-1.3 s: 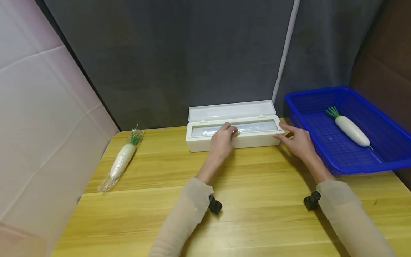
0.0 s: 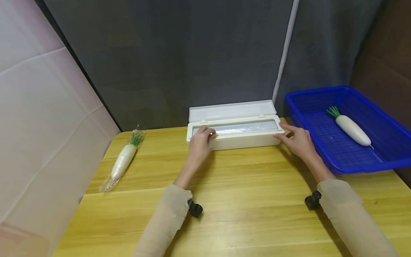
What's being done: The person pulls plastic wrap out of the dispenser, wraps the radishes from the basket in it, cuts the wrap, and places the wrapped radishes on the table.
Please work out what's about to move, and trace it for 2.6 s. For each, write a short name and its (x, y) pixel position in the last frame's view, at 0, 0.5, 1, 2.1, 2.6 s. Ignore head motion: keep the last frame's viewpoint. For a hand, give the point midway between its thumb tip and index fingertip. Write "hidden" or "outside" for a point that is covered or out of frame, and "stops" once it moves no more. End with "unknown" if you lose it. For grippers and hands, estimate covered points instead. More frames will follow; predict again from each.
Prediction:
green slide cutter: (218, 135) (207, 135) (196, 136) (191, 137) (191, 137)
left hand: (207, 135) (201, 135) (189, 136) (181, 136) unknown

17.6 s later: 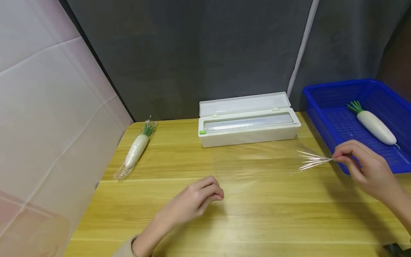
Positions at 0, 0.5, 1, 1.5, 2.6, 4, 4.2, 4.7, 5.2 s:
clear plastic wrap sheet: (261, 156) (259, 162) (256, 165) (255, 164) (255, 165) (255, 170) stops
left hand: (213, 198) (210, 201) (205, 202) (205, 202) (206, 200) (206, 188) stops
right hand: (325, 158) (312, 176) (298, 187) (292, 188) (290, 187) (295, 179) (297, 173) (313, 147) (332, 116)

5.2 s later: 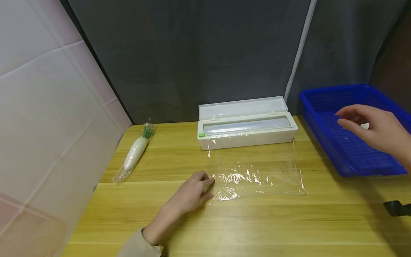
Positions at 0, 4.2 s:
bare white radish with green top: (365, 126) (365, 107)
right hand: (327, 119) (359, 106)

